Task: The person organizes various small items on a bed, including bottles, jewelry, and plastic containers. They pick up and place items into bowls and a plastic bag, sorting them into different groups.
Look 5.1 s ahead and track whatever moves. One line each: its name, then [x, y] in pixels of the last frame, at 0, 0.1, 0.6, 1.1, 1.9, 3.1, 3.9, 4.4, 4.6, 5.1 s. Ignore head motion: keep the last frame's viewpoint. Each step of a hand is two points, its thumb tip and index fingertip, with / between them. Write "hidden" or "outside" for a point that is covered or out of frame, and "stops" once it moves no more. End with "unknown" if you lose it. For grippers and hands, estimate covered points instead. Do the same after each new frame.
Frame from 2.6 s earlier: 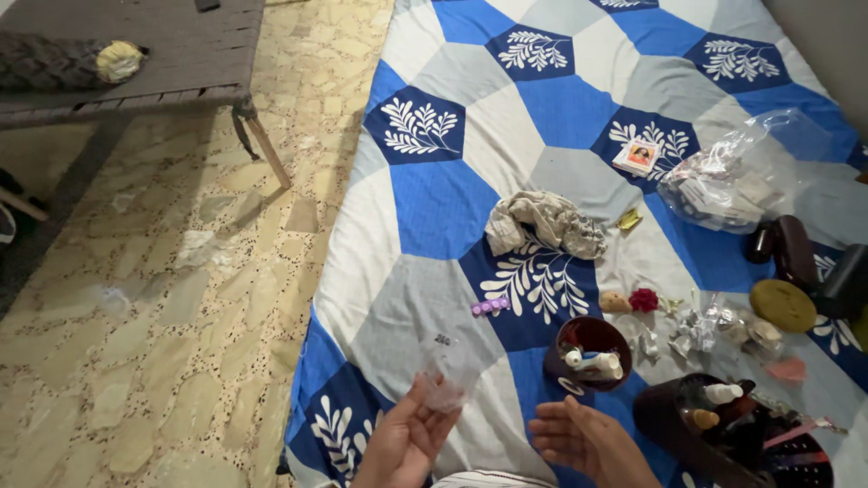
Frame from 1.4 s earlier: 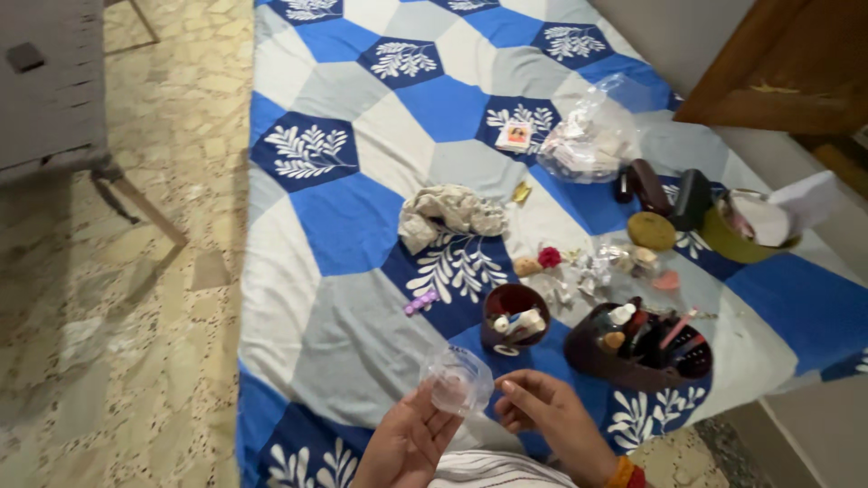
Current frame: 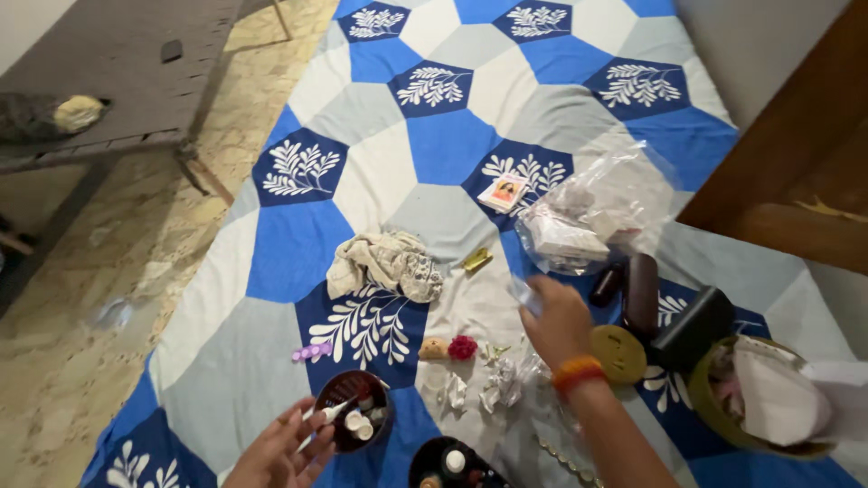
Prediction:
beige makeup sponge: [434, 350] [434, 350] [434, 350] [434, 350] [434, 350] hidden [459, 375] [690, 377] [720, 349] [639, 359]
silver foil packets: [481, 385] [481, 385] [481, 385] [462, 374] [523, 347] [516, 348] stops
left hand: [294, 416]/[307, 405] [292, 406]/[306, 393] [325, 409]/[342, 399] [308, 417]/[324, 403] [251, 476]/[270, 457] [302, 435]/[293, 401] [323, 376]/[335, 350] [398, 377]/[409, 335] [413, 383]/[417, 341] [409, 400]/[405, 353]
right hand: [525, 309]/[533, 288] [504, 299]/[502, 276] [500, 382]/[490, 364] [448, 421]/[416, 408] [465, 342]/[460, 340] [401, 353]/[404, 335] [468, 366]/[464, 357] [700, 374]/[703, 365] [764, 350]/[767, 344] [730, 335]/[745, 333]

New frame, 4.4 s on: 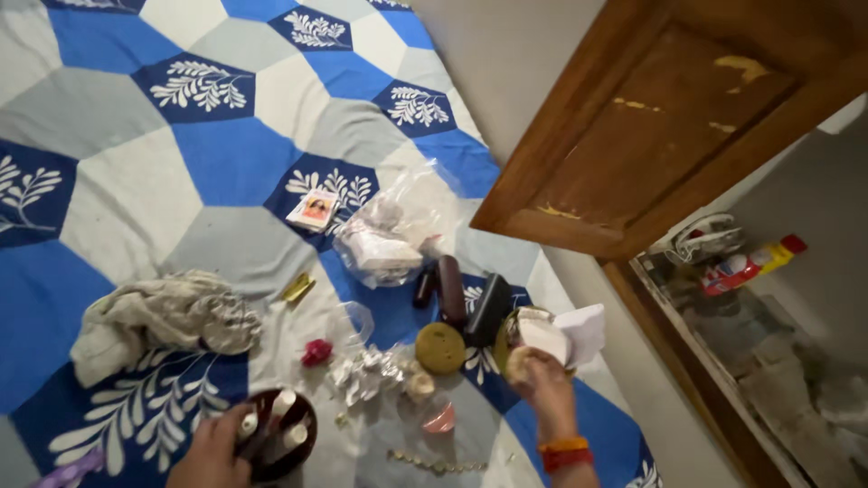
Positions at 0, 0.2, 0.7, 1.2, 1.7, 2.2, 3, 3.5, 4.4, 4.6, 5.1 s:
beige makeup sponge: [518, 363] [531, 333] [479, 357] [509, 349] [537, 341] hidden hidden hidden hidden hidden hidden
stack of white papers with yellow packet: [560, 335] [560, 335] [560, 335] [560, 335] [560, 335] [597, 340] [591, 337] [554, 330] [559, 344] [580, 334] [550, 337]
left hand: [236, 462]/[242, 404] [256, 458]/[253, 406] [255, 481]/[239, 426] [258, 483]/[231, 433] [274, 477]/[246, 433] outside/[238, 444] [269, 472]/[241, 433] [297, 452]/[275, 404] [310, 453]/[293, 401] [314, 452]/[298, 402] [299, 464]/[284, 417]
right hand: [526, 360]/[525, 350] [559, 327]/[558, 320] [536, 320]/[544, 315] [466, 372]/[455, 352] [543, 335]/[550, 326] [535, 329]/[538, 327] [616, 345]/[630, 327] [536, 350]/[564, 328] [564, 346]/[576, 330] [596, 339]/[593, 341] [539, 358]/[550, 342]

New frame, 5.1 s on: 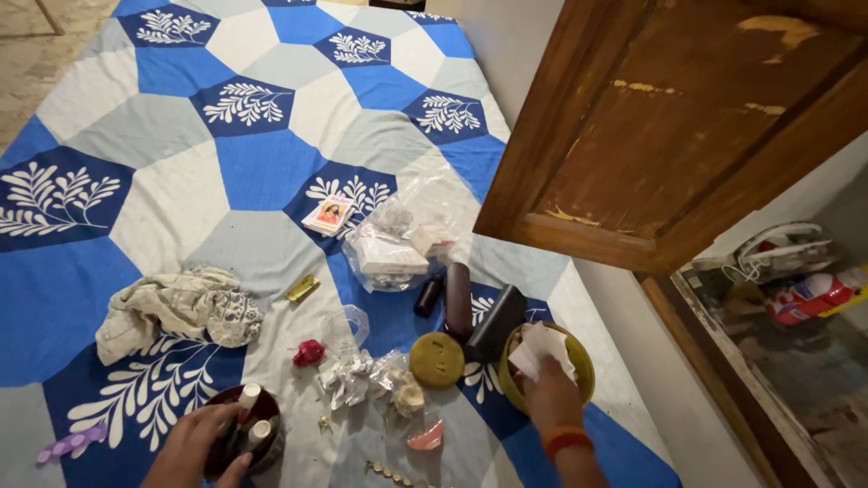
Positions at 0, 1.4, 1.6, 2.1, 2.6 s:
stack of white papers with yellow packet: [542, 352] [405, 419] [352, 419] [259, 414] [154, 447]
left hand: [246, 458]/[234, 408] [346, 417]/[353, 395] [278, 428]/[296, 407] [172, 442]/[219, 409] [67, 474]/[119, 429]
right hand: [526, 375]/[541, 359] [408, 420]/[416, 378] [365, 401]/[372, 361] [231, 417]/[247, 370] [258, 414]/[279, 367]

